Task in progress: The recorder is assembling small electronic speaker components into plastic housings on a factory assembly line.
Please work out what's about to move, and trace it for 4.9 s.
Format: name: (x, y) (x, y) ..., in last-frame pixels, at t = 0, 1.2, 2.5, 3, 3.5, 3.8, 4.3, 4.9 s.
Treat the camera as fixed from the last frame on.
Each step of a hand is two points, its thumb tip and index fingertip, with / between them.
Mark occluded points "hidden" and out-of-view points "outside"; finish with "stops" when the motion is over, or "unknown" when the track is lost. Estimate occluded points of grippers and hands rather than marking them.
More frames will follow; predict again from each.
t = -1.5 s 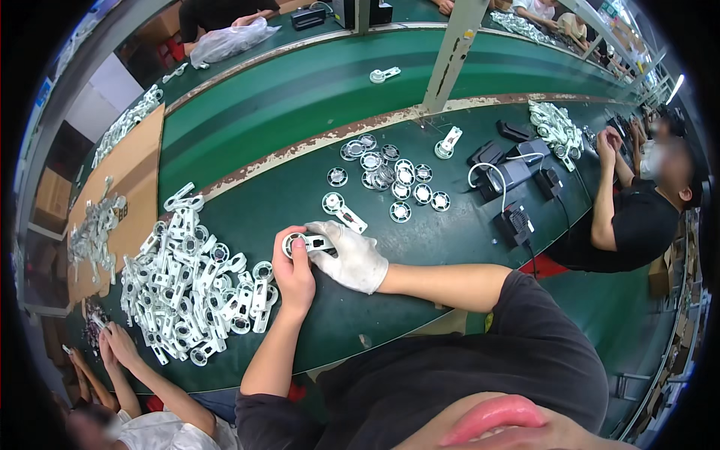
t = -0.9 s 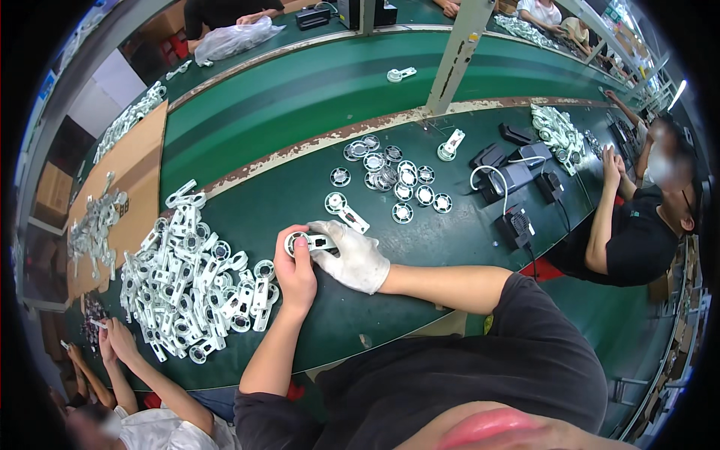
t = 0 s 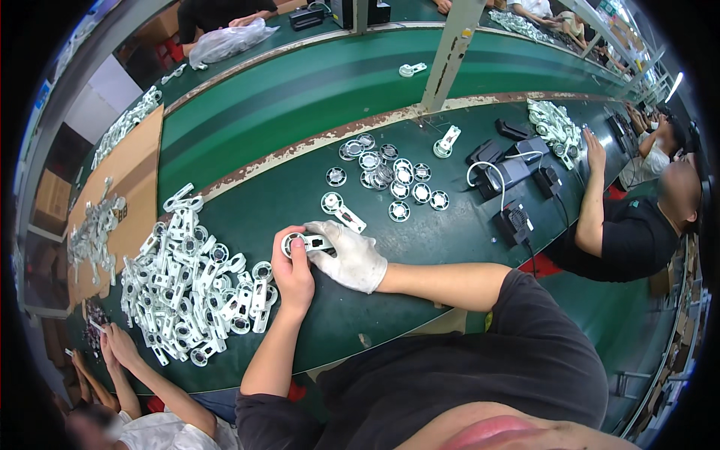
white plastic housing with round grille: (305, 243) (300, 245) (297, 247) (295, 247) (295, 248) (297, 244) (302, 231) (297, 224)
right hand: (313, 253)/(310, 224) (306, 256)/(304, 227) (307, 259)/(304, 231) (306, 259)/(304, 231) (307, 259)/(303, 232) (310, 255)/(306, 227) (322, 240)/(318, 211) (327, 223)/(319, 202)

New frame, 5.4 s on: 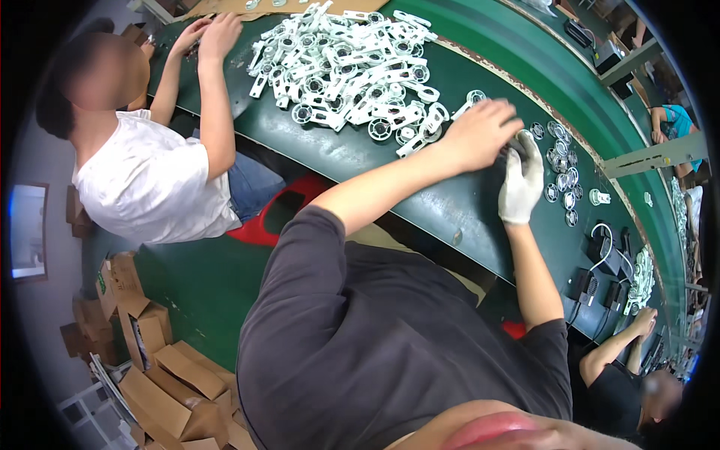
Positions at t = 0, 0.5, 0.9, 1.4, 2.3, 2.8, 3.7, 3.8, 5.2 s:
left hand: (497, 143)/(513, 127) (384, 246)/(371, 213) (384, 217)/(377, 210) (432, 245)/(430, 242) (467, 342)/(465, 340) (464, 354)/(462, 352) (456, 362)/(453, 360) (455, 363)/(452, 361) (494, 309)/(490, 308)
right hand: (512, 155)/(523, 137) (480, 287)/(483, 277) (467, 317)/(465, 316) (455, 333)/(468, 312) (455, 320)/(455, 324) (454, 317)/(454, 318) (454, 323)/(457, 324) (454, 323)/(457, 324) (456, 330)/(461, 336)

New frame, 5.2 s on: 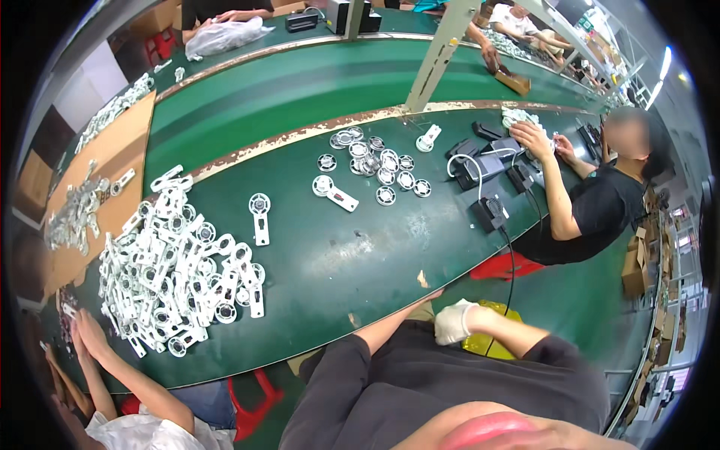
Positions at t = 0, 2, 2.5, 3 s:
right hand: (439, 340)/(448, 337) (274, 293)/(281, 301) stops

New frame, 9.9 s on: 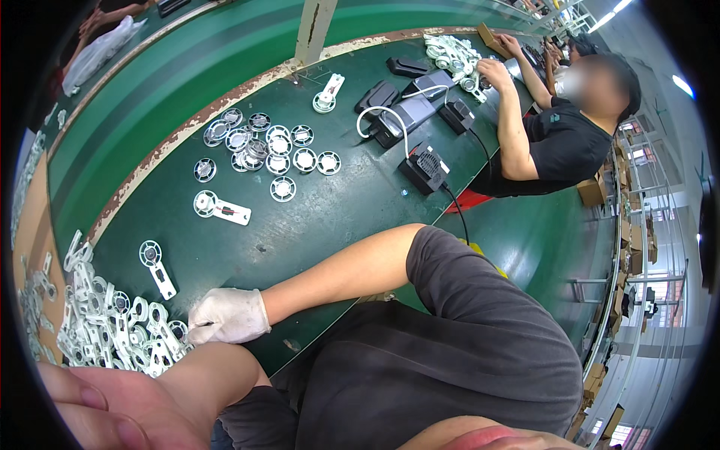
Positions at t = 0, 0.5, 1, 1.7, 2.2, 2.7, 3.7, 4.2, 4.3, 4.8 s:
right hand: (194, 342)/(204, 341) (196, 339)/(207, 339) (246, 276)/(241, 276) (203, 308)/(213, 305) (206, 314)/(216, 313) (222, 320)/(223, 316) (448, 141)/(444, 133) (478, 99)/(486, 92) (469, 99)/(478, 92) (470, 91)/(468, 93)

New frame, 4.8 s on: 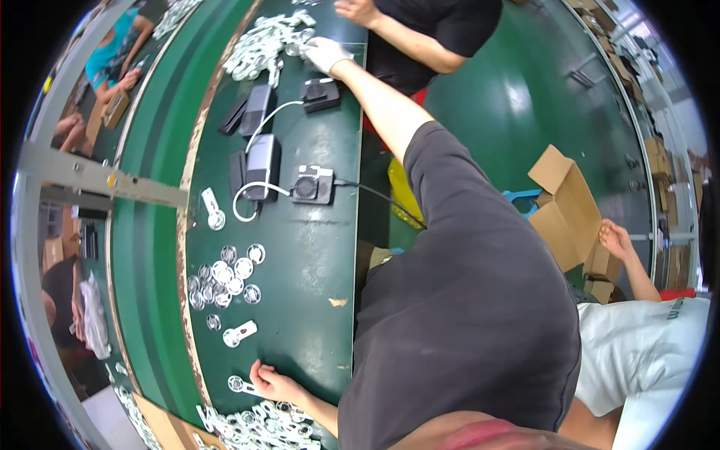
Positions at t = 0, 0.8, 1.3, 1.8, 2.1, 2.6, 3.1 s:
left hand: (258, 370)/(258, 361) (331, 308)/(340, 302) (314, 312)/(320, 310) (308, 310)/(313, 309) stops
right hand: (300, 51)/(304, 51) (246, 129)/(249, 126) (285, 303)/(280, 307) (282, 302)/(277, 306) unknown

